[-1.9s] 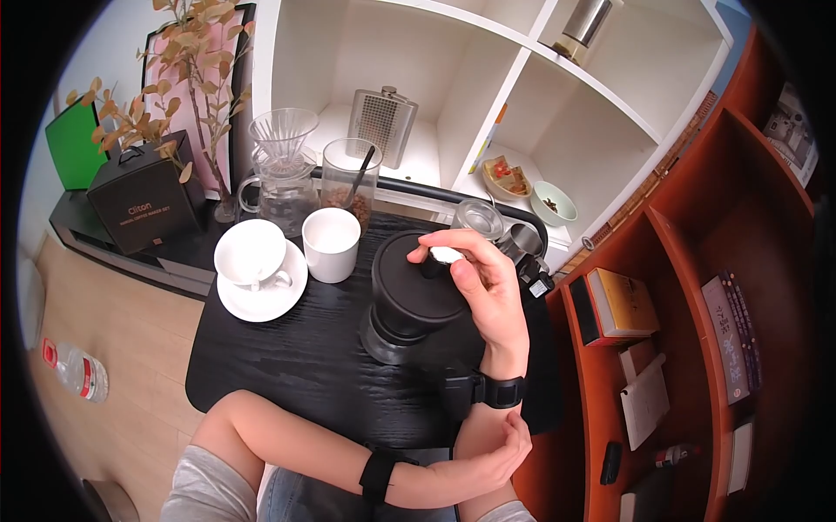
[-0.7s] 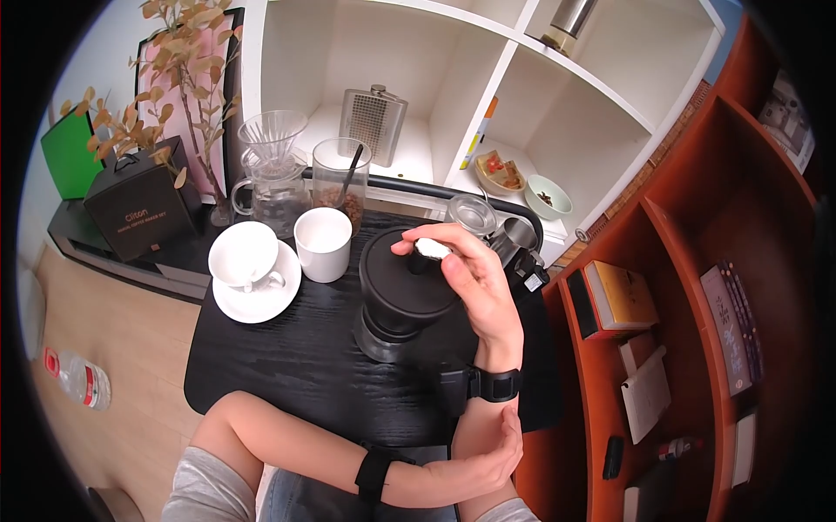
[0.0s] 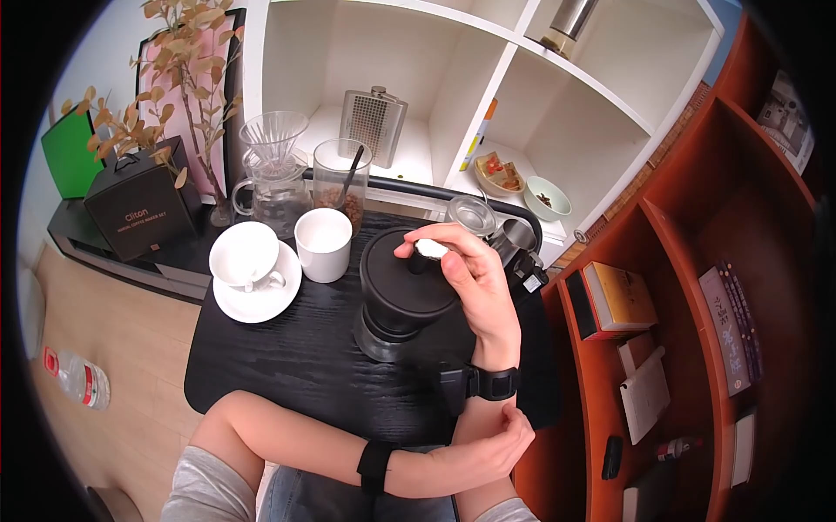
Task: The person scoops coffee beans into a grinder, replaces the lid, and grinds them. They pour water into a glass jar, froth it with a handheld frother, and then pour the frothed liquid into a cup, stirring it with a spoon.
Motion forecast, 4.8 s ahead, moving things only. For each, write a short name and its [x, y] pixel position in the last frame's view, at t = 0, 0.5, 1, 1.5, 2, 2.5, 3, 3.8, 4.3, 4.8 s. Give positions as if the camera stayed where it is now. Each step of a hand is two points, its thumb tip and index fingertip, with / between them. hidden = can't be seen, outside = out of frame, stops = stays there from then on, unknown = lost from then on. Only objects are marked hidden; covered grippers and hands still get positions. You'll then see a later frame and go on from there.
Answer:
left hand: [498, 445]/[510, 421] [498, 446]/[510, 420] [496, 448]/[501, 429] [496, 452]/[506, 433] [502, 452]/[508, 434] [498, 440]/[482, 434] [417, 342]/[376, 218] [415, 336]/[414, 280] [417, 338]/[415, 280] [420, 338]/[421, 289]

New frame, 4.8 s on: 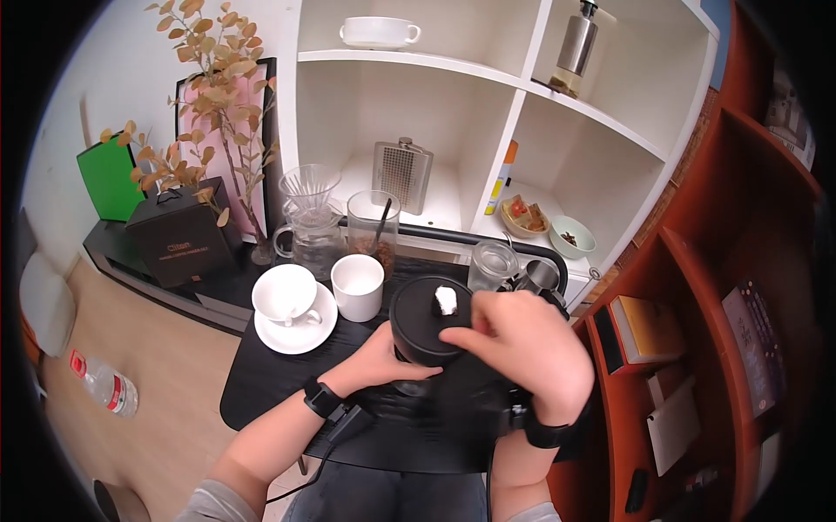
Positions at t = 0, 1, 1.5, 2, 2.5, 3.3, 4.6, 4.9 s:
left hand: [440, 371]/[443, 328] [436, 375]/[435, 314] [437, 375]/[437, 315] [438, 378]/[440, 313] [436, 374]/[437, 313] [436, 375]/[435, 313] [435, 378]/[439, 318] [435, 377]/[440, 318]
right hand: [455, 330]/[490, 333] [483, 324]/[469, 310] [486, 325]/[466, 309] [485, 336]/[468, 323] [476, 326]/[467, 287] [456, 319]/[441, 293] [458, 326]/[434, 290] [451, 322]/[436, 298]

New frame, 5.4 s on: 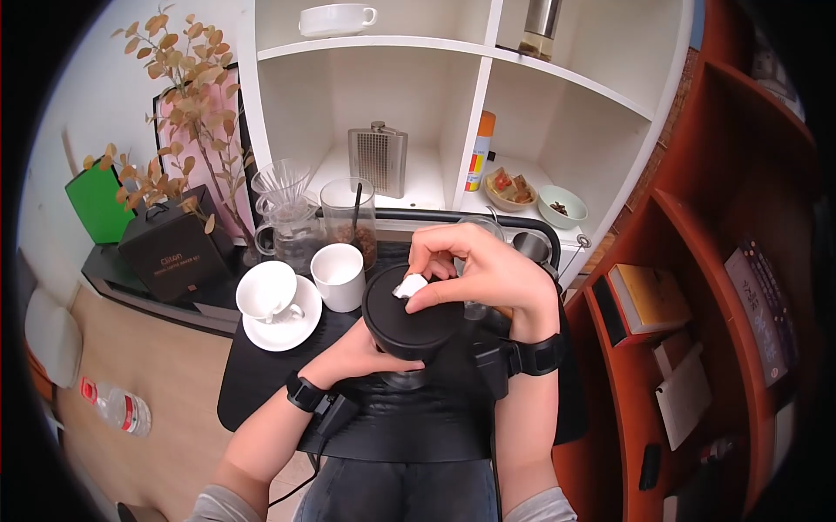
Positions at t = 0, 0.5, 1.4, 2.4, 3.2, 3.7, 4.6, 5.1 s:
left hand: [421, 369]/[422, 304] [423, 371]/[423, 304] [424, 371]/[426, 311] [428, 372]/[424, 308] [426, 370]/[426, 308] [410, 396]/[429, 341] [422, 377]/[429, 317] [421, 378]/[430, 324]
right hand: [416, 311]/[422, 291] [394, 279]/[446, 278] [433, 303]/[410, 246] [428, 301]/[440, 286] [439, 316]/[419, 248] [434, 333]/[401, 295] [416, 317]/[461, 280] [416, 323]/[467, 299]

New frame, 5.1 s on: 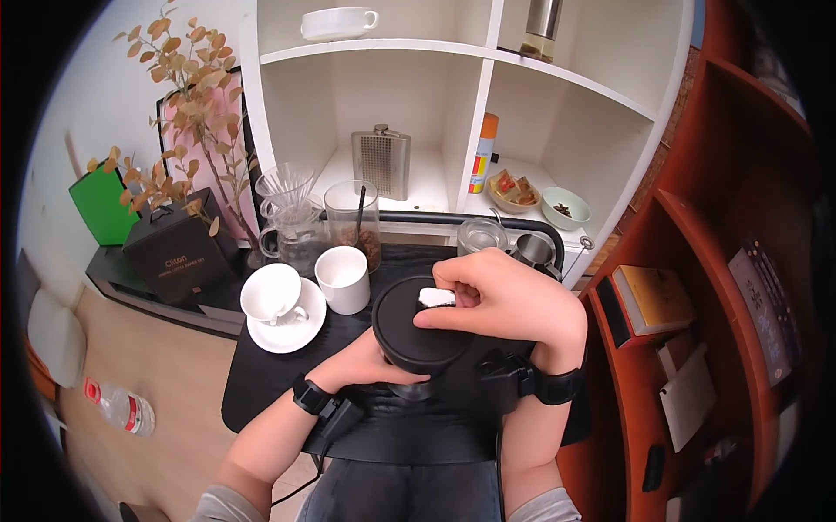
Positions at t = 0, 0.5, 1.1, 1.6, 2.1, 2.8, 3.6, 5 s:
black manual coffee grinder: [419, 334] [416, 329] [415, 330] [415, 352] [415, 351] [417, 344] [420, 343] [421, 324]
left hand: [424, 380]/[434, 325] [425, 374]/[430, 314] [423, 373]/[431, 318] [402, 399]/[424, 353] [403, 399]/[426, 356] [410, 395]/[430, 341] [417, 394]/[433, 337] [430, 371]/[435, 320]
right hand: [419, 324]/[470, 300] [414, 310]/[465, 311] [447, 327]/[455, 285] [455, 346]/[407, 309] [446, 350]/[401, 323] [425, 343]/[416, 315] [407, 342]/[433, 311] [434, 311]/[442, 278]

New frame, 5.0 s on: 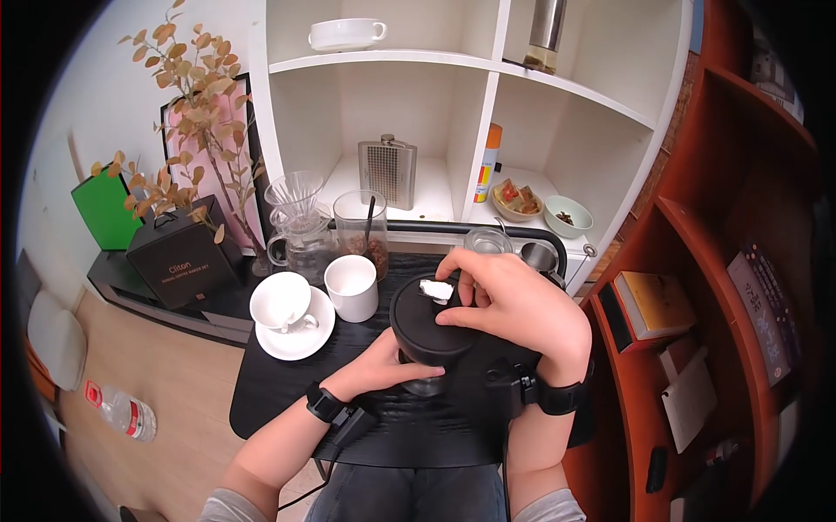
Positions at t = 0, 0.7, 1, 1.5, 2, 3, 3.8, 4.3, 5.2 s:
right hand: [447, 318]/[453, 286] [451, 310]/[449, 287] [456, 307]/[447, 287] [456, 308]/[448, 289] [444, 306]/[450, 291] [462, 304]/[430, 275] [450, 321]/[442, 290] [431, 306]/[481, 301] [471, 334]/[433, 299]

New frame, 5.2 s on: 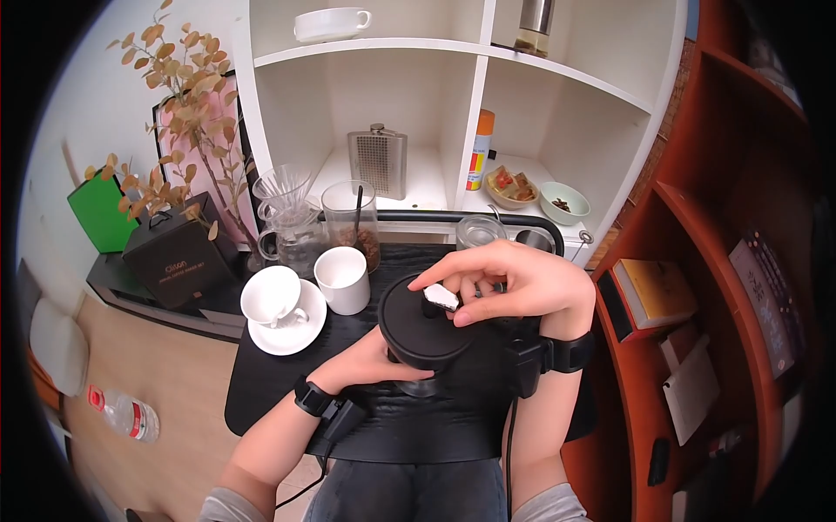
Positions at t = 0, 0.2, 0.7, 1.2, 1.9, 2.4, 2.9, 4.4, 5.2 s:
right hand: [457, 325]/[417, 289] [454, 319]/[416, 287] [447, 320]/[422, 295] [431, 328]/[448, 292] [405, 306]/[456, 286] [414, 260]/[461, 271] [434, 320]/[428, 286] [446, 310]/[425, 292] [438, 320]/[411, 290]

